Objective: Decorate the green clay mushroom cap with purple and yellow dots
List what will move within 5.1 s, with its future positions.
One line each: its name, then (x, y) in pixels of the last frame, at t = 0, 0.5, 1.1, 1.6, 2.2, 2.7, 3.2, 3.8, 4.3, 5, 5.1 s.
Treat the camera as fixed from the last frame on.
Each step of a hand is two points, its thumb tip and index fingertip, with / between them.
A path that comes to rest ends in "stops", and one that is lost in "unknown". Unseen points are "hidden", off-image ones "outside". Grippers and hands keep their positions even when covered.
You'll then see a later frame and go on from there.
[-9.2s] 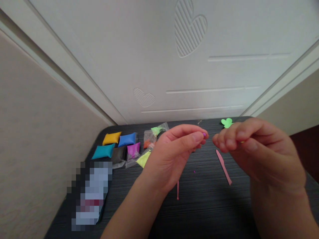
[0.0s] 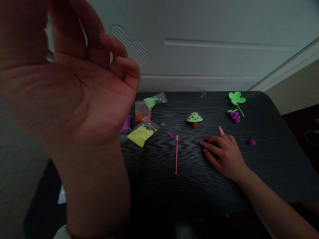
small purple clay piece: hidden outside (109, 19) (105, 17) (88, 5) hidden hidden hidden hidden hidden hidden
tiny yellow clay strip: hidden (200, 142) hidden hidden (203, 140) (204, 140) (203, 140) (203, 141) (204, 143) (205, 143) (209, 140)
right hand: (207, 151)/(201, 143) (207, 151)/(200, 143) (207, 152)/(201, 144) (207, 152)/(201, 143) (210, 149)/(206, 139) (208, 145)/(207, 141) (207, 144)/(205, 141) (207, 145)/(205, 142) (208, 146)/(205, 143) (209, 147)/(207, 144) (213, 142)/(211, 140)

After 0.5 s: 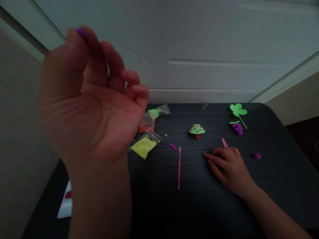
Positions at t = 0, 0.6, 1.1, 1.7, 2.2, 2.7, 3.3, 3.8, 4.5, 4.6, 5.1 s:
small purple clay piece: (81, 32) (129, 55) (126, 54) (116, 49) (110, 41) (82, 22) (110, 45) (109, 44) (115, 50) (124, 54) (228, 106)
tiny yellow clay strip: (204, 153) hidden hidden (207, 151) (207, 151) (207, 152) (207, 153) (208, 155) (209, 155) (213, 152) (259, 103)
left hand: (74, 62)/(85, 53) (126, 59)/(131, 57) (124, 56)/(130, 57) (113, 49)/(120, 53) (105, 42)/(115, 46) (73, 30)/(78, 6) (111, 52)/(112, 46) (108, 51)/(112, 48) (114, 54)/(115, 49) (122, 59)/(124, 53) (221, 107)/(235, 105)
right hand: (211, 163)/(204, 154) (211, 164)/(204, 156) (211, 165)/(205, 155) (214, 161)/(210, 151) (212, 157)/(211, 153) (211, 155)/(209, 153) (211, 156)/(209, 153) (212, 158)/(209, 155) (213, 159)/(211, 156) (218, 154)/(215, 152) (261, 102)/(256, 107)

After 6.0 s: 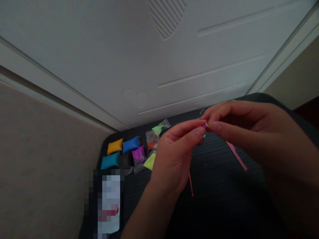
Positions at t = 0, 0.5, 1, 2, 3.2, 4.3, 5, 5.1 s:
small purple clay piece: (205, 126) (206, 127) (172, 119) hidden hidden (205, 88) (210, 88) (211, 87)
tiny yellow clay strip: (207, 125) (207, 125) (174, 116) hidden (216, 84) (207, 85) (212, 85) (212, 84)
left hand: (204, 129)/(206, 120) (205, 131)/(206, 122) (173, 120)/(173, 114) unknown
right hand: (212, 128)/(206, 128) (212, 129)/(207, 127) (193, 159)/(186, 158) unknown

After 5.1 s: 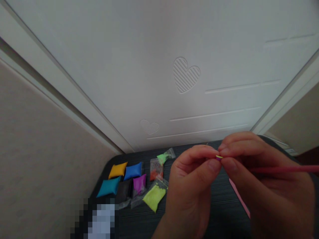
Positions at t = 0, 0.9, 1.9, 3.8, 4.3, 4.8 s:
small purple clay piece: (218, 159) (216, 159) (214, 158) (193, 148) stops
tiny yellow clay strip: (219, 157) (220, 157) (217, 157) (193, 151) (194, 150) (196, 148)
thin pink double-ended sculpting tool: (282, 169) (281, 166) (274, 150) hidden (238, 173) (243, 174)
left hand: (220, 164)/(215, 155) (218, 161)/(213, 154) (210, 159)/(214, 155) (190, 150)/(195, 149) stops
right hand: (222, 158)/(224, 159) (223, 161)/(225, 158) outside/(283, 158) unknown

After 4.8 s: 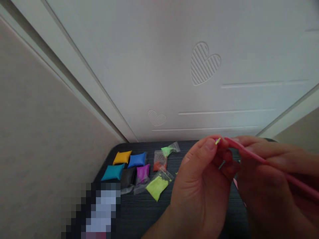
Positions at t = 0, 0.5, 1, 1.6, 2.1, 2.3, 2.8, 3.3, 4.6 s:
small purple clay piece: (217, 139) (236, 150) (241, 153) (220, 143) (226, 152) (230, 156) (239, 160) stops
tiny yellow clay strip: (218, 141) (238, 151) (243, 151) (219, 140) (226, 148) (231, 153) (242, 160) stops
thin pink double-ended sculpting tool: (279, 173) (291, 174) (296, 170) (306, 161) (299, 174) (303, 184) hidden hidden hidden
left hand: (210, 142)/(219, 141) (228, 150)/(234, 145) (233, 153)/(242, 146) (216, 144)/(219, 140) (222, 152)/(221, 146) (229, 160)/(224, 148) (240, 164)/(231, 150) (243, 165)/(232, 153) (242, 165)/(233, 153)

